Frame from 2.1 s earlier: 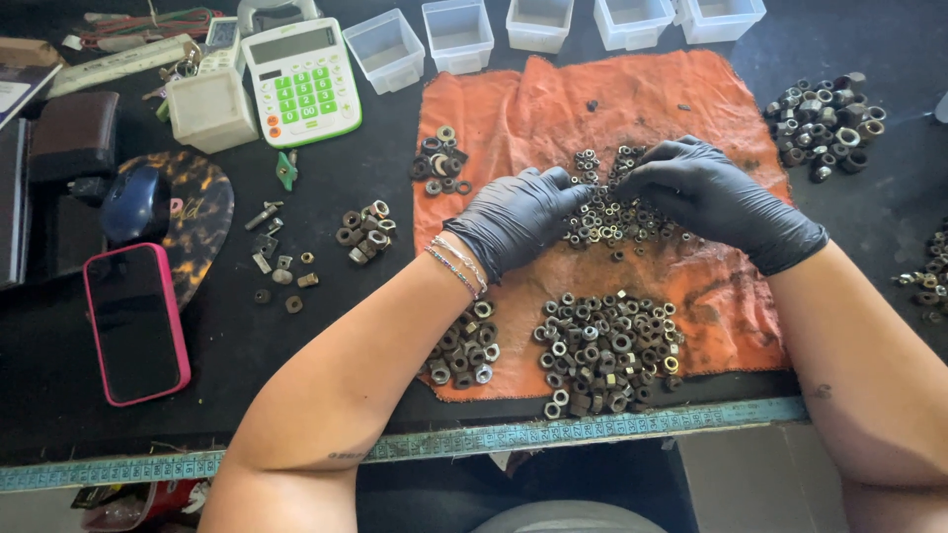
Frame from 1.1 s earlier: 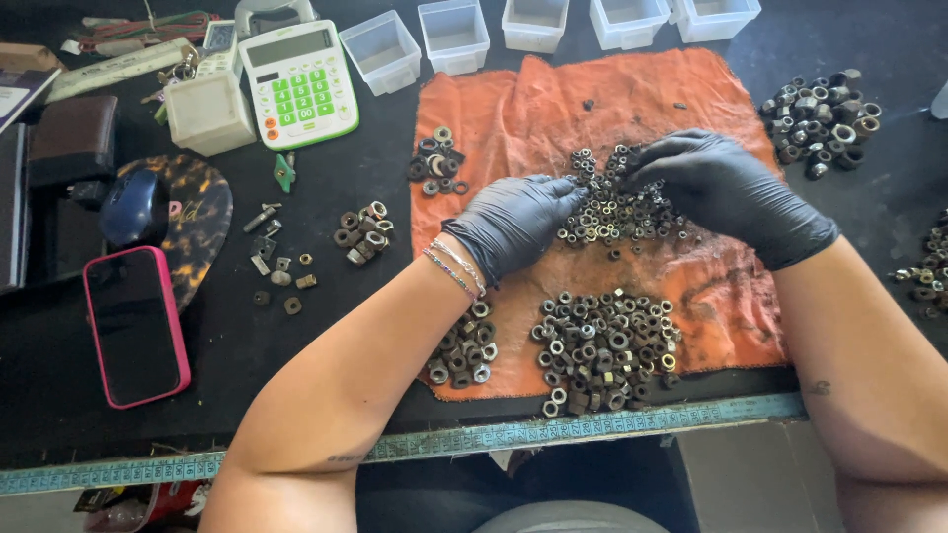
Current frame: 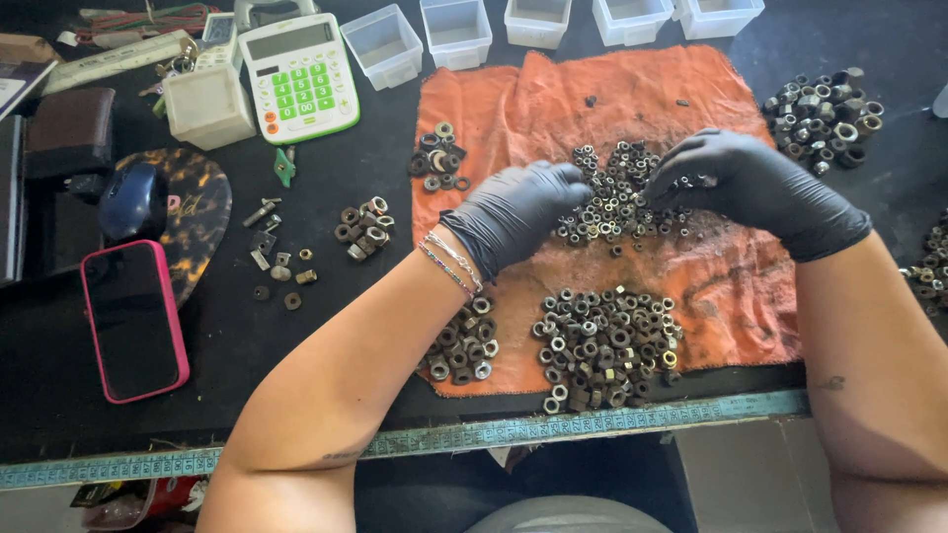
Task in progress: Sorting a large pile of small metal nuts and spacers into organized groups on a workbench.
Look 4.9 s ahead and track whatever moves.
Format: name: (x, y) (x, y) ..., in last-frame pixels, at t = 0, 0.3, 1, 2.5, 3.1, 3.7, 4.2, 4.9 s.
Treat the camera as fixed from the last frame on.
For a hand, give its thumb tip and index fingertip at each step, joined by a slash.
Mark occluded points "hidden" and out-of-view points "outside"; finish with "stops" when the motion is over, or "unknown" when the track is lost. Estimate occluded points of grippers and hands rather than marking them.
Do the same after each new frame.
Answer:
handful of small metal nuts: (693, 181) (673, 193) (701, 178) hidden hidden hidden hidden hidden
left hand: (541, 211)/(583, 203) (561, 217)/(611, 193) (543, 207)/(584, 190) (540, 213)/(569, 209) stops
right hand: (657, 207)/(648, 200) (638, 206)/(613, 193) (665, 184)/(656, 177) (696, 157)/(676, 147) (673, 176)/(668, 170) (630, 303)/(601, 301) (670, 285)/(650, 276) (638, 319)/(643, 308)

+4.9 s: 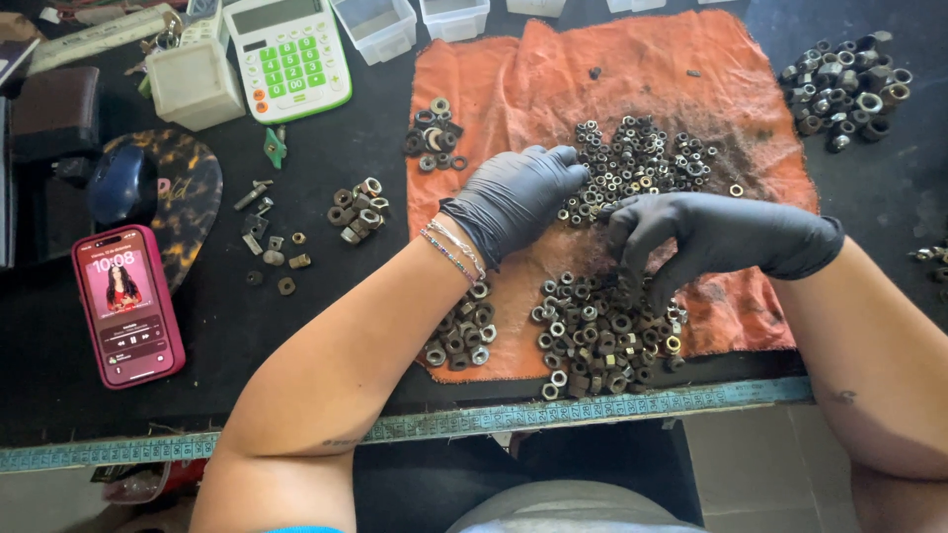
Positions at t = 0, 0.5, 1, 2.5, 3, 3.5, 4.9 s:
left hand: (546, 191)/(571, 182) (546, 190)/(572, 184) (545, 190)/(573, 183) (606, 157)/(615, 153) unknown
right hand: (639, 305)/(645, 293) (623, 330)/(609, 331) (641, 313)/(624, 310) unknown

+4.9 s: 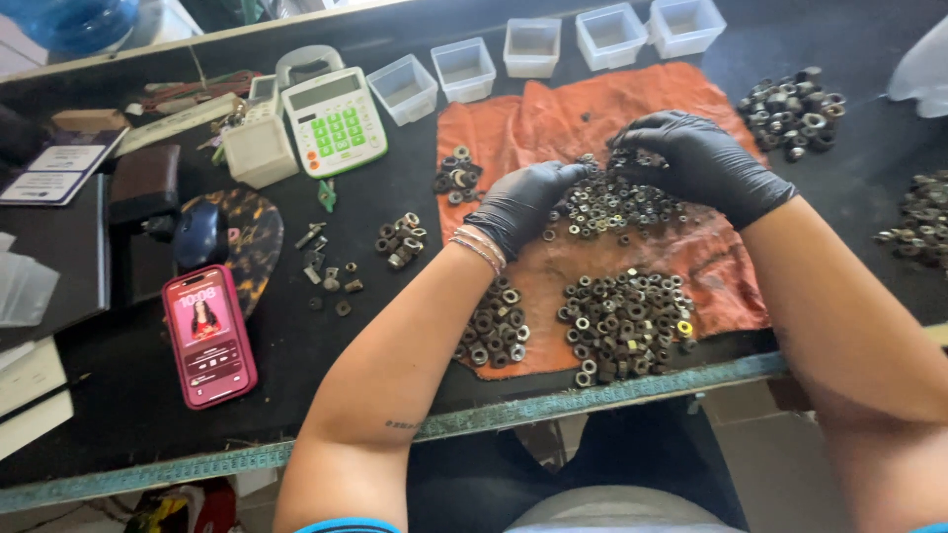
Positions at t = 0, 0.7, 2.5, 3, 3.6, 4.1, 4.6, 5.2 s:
handful of small metal nuts: (643, 157) (660, 162) (683, 173) (684, 172) (682, 171) (683, 170) (685, 166) (647, 194)
left hand: (575, 195)/(595, 173) (547, 209)/(609, 185) (592, 206)/(597, 208) (583, 209)/(605, 207) (611, 210)/(616, 210) (601, 291)/(610, 279) (603, 283)/(613, 270) (609, 213)/(606, 183)
right hand: (627, 176)/(625, 154) (644, 174)/(635, 158) (656, 185)/(647, 175) (656, 185)/(648, 175) (654, 185)/(647, 176) (653, 184)/(647, 175) (652, 180)/(645, 170) (622, 223)/(613, 194)

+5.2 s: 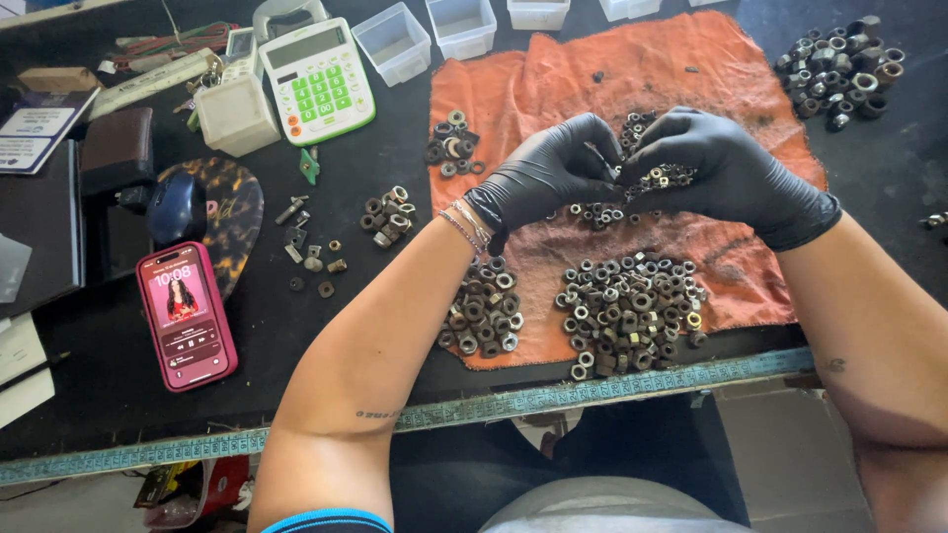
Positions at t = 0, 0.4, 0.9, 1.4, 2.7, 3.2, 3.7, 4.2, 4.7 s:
handful of small metal nuts: hidden hidden hidden hidden (655, 158) (665, 159) (644, 157) (659, 142) (687, 150)
left hand: (619, 196)/(616, 162) (631, 194)/(629, 163) (584, 225)/(584, 202) (588, 224)/(587, 201) (563, 196)/(576, 172) (576, 179)/(584, 159) (611, 150)/(607, 120) (608, 163)/(618, 113) (589, 182)/(601, 154)
right hand: (634, 207)/(624, 174) (641, 193)/(633, 173) (792, 150)/(817, 145) (865, 215)/(906, 167) (624, 176)/(621, 158) (624, 174)/(618, 163) (611, 176)/(612, 147) (627, 154)/(622, 129) (650, 177)/(640, 164)

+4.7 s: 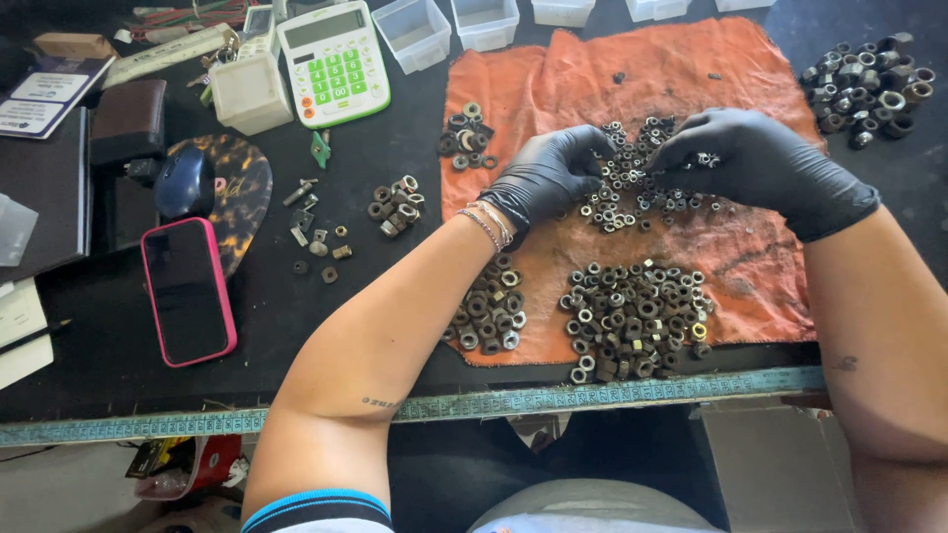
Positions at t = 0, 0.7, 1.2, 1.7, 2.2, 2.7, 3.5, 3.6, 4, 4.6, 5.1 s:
left hand: (600, 186)/(615, 158) (590, 192)/(597, 167) (618, 225)/(620, 164) (613, 224)/(622, 163) (615, 224)/(642, 170) (615, 229)/(629, 184) (613, 217)/(622, 165) (612, 217)/(620, 166) (605, 218)/(622, 159) (577, 198)/(585, 186) (574, 200)/(579, 184)
right hand: (662, 184)/(654, 170) (672, 167)/(657, 158) (631, 179)/(618, 160) (647, 165)/(643, 155) (658, 158)/(659, 127) (706, 138)/(696, 127) (686, 149)/(689, 127) (679, 157)/(684, 133) (683, 176)/(684, 149) (824, 96)/(811, 79) (904, 50)/(893, 30)

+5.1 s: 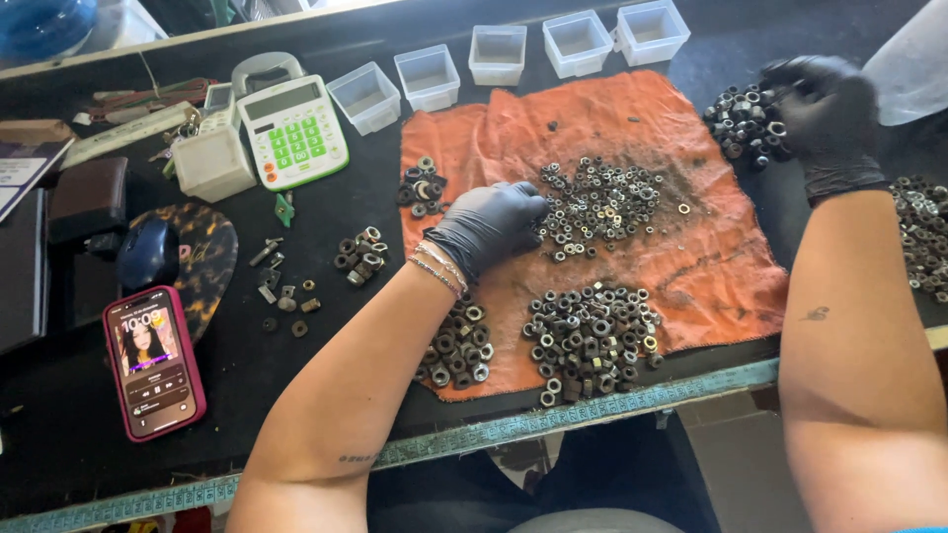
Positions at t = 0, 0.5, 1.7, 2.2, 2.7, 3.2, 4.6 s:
left hand: (524, 234)/(527, 220) (528, 225)/(529, 217) (537, 215)/(543, 205) (536, 203)/(547, 190) (531, 216)/(533, 206) (542, 206)/(542, 192) (543, 217)/(542, 203)
right hand: (775, 88)/(763, 72) (712, 114)/(713, 104) (601, 183)/(600, 176) (575, 213)/(573, 202) (566, 224)/(564, 213) (566, 225)/(561, 212) (570, 219)/(566, 207)

